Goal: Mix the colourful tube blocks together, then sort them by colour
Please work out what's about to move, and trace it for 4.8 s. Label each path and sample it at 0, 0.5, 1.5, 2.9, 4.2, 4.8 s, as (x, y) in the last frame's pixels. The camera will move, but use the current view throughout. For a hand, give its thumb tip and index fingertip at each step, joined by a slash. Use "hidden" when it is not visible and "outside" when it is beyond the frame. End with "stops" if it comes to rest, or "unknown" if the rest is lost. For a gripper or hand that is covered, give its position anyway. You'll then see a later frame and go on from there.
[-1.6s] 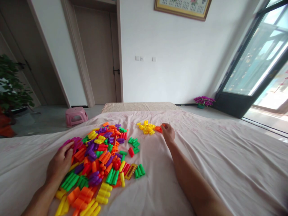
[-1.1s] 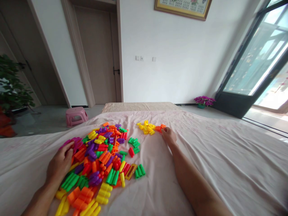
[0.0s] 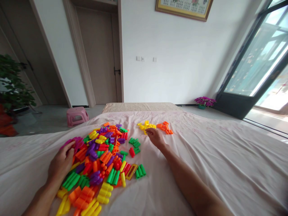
orange tube block: hidden hidden hidden (118, 162) (117, 162) (123, 147)
red tube block: (117, 163) (117, 163) (120, 154) (129, 151) hidden (127, 153)
right hand: (148, 133)/(145, 131) (124, 158)/(122, 154) (119, 161)/(121, 161) (127, 152)/(122, 150) (120, 159)/(121, 157) (127, 147)/(127, 146)

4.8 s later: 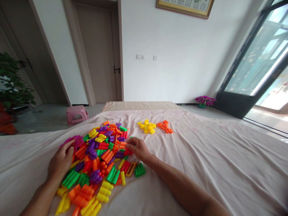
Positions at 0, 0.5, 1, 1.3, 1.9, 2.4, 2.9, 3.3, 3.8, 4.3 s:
orange tube block: (122, 145) (132, 134) (143, 127) (159, 122) (166, 123) (165, 123) (165, 123) (165, 123) (165, 123) hidden
orange triple tube block: (108, 156) (108, 156) (108, 156) (108, 156) (108, 156) (108, 156) (108, 156) (108, 160) (130, 132) (169, 126)
right hand: (126, 146)/(127, 145) (134, 135)/(135, 138) (144, 128)/(145, 130) (159, 123)/(159, 125) (157, 125)/(158, 125) (126, 158)/(124, 152) (126, 152)/(122, 149) (112, 162)/(105, 156) (132, 135)/(131, 131) (166, 126)/(168, 123)

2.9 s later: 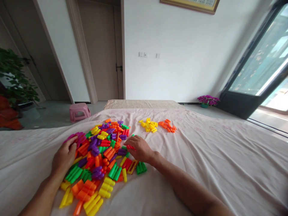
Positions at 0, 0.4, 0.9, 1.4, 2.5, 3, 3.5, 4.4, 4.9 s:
orange triple tube block: (109, 154) (110, 157) (132, 130) (171, 125) hidden hidden hidden hidden hidden
red tube block: (132, 148) (132, 148) (132, 148) (132, 148) (132, 148) (132, 148) (132, 146) (146, 141) (146, 141)
right hand: (128, 149)/(124, 146) (114, 159)/(107, 153) (134, 133)/(134, 129) (168, 125)/(171, 122) (135, 149)/(132, 147) (132, 152)/(127, 146) (131, 150)/(132, 149) (144, 134)/(144, 137) (127, 152)/(124, 147)

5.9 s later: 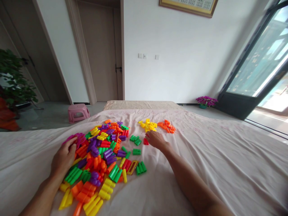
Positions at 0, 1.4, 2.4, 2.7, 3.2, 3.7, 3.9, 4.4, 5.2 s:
red tube block: (127, 165) (125, 163) (142, 145) hidden hidden hidden hidden (147, 152) (147, 152)
green triple tube block: (141, 168) (141, 168) (141, 168) (141, 168) (141, 169) (139, 164) (139, 161) (155, 136) (167, 140)
right hand: (147, 136)/(148, 139) (126, 167)/(126, 157) (143, 141)/(138, 140) (142, 144)/(138, 144) (140, 173)/(133, 162) (139, 171)/(131, 162) (140, 166)/(132, 158) (156, 138)/(152, 135) (142, 147)/(141, 144)

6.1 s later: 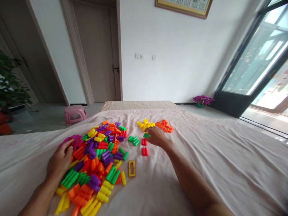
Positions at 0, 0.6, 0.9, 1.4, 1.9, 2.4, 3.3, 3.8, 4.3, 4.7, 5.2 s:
green tube block: (147, 135) (155, 137) (160, 137) stops
green tube block: (136, 142) (136, 142) (136, 142) (136, 142) (136, 142) (136, 142) (136, 142) (143, 132) (150, 134) (156, 135) (156, 133)
right hand: (148, 137)/(145, 133) (152, 134)/(150, 132) (139, 144)/(138, 134) (135, 147)/(136, 136) (135, 147)/(135, 138) (136, 146)/(135, 139) (137, 146)/(135, 139) (146, 136)/(143, 128) unknown

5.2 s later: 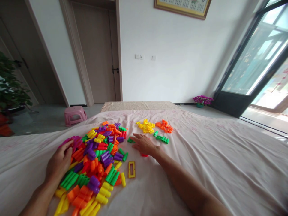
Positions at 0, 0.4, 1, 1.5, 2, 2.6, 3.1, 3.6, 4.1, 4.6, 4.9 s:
green tube block: (134, 141) (134, 142) (151, 131) (153, 134) (155, 137) (155, 137) hidden hidden hidden hidden hidden
green tube block: (130, 140) (130, 140) (130, 140) (130, 140) (130, 140) (133, 146) (140, 139) (140, 140) (140, 140) stops
right hand: (133, 146)/(130, 139) (135, 145)/(133, 143) (153, 133)/(151, 131) (151, 133)/(147, 132) (132, 150)/(127, 142) (133, 148)/(130, 145) (141, 142)/(138, 139) (141, 142)/(138, 140) (142, 142)/(139, 140) (143, 142)/(139, 139) (145, 141)/(142, 139)

